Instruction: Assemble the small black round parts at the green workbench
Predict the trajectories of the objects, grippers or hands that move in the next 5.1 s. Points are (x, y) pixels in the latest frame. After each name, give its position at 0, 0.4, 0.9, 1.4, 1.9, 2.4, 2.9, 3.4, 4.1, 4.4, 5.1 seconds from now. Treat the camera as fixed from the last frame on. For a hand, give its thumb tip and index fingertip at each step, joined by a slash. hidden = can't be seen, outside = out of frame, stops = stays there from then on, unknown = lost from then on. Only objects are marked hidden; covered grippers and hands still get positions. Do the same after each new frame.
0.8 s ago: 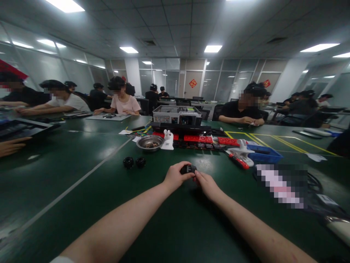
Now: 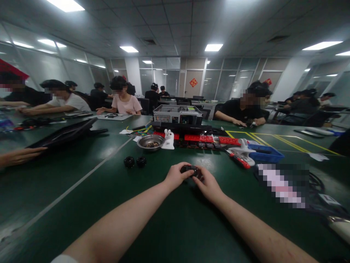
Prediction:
left hand: (193, 171)/(192, 166) (196, 179)/(194, 168) (193, 171)/(192, 167) (195, 174)/(193, 169) (194, 174)/(192, 167) (194, 173)/(192, 167) (196, 176)/(194, 169) (193, 170)/(191, 167) (191, 167)/(191, 166) (195, 176)/(194, 168) (193, 170)/(191, 167)
right hand: (194, 177)/(194, 168) (201, 169)/(199, 181) (194, 176)/(194, 170) (196, 175)/(195, 175) (200, 170)/(196, 176) (195, 175)/(195, 174) (198, 170)/(199, 181) (196, 173)/(195, 170) (196, 175)/(196, 165) (198, 170)/(197, 180) (198, 173)/(197, 175)

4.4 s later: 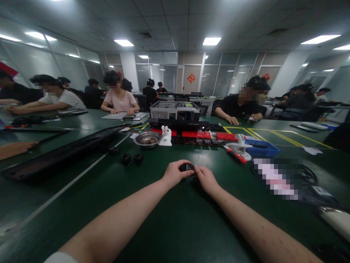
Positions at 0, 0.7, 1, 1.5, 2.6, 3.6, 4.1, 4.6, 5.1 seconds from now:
left hand: (192, 171)/(190, 164) (189, 165)/(188, 163) (191, 169)/(190, 163) (190, 167)/(189, 164) (193, 172)/(191, 165) (192, 168)/(191, 166) (190, 167)/(188, 164) (189, 164)/(188, 164) (191, 169)/(190, 165)
right hand: (195, 166)/(194, 175) (194, 169)/(194, 170) (195, 166)/(194, 175) (193, 168)/(191, 165) (194, 167)/(195, 177) (192, 170)/(192, 172) (195, 168)/(192, 169) (191, 174)/(190, 163) (191, 171)/(191, 172)

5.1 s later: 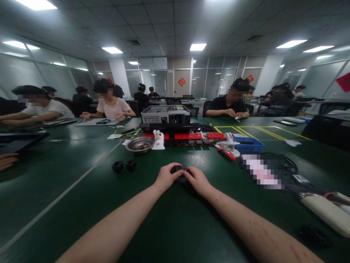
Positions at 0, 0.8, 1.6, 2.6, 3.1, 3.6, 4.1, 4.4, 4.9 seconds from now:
right hand: (184, 172)/(184, 174) (185, 171)/(184, 174) (183, 173)/(183, 171) (182, 176)/(182, 167) (183, 173)/(182, 171) (185, 169)/(186, 178) (184, 171)/(183, 165) (185, 169)/(185, 175) (185, 170)/(183, 163)

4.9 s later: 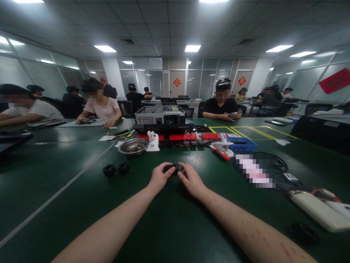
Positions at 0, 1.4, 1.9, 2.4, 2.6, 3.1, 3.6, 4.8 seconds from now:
right hand: (179, 172)/(178, 164) (178, 175)/(178, 169) (177, 179)/(177, 171) (179, 171)/(180, 179) (177, 177)/(177, 173) (178, 172)/(180, 178) (177, 177)/(178, 169) (178, 174)/(178, 171)

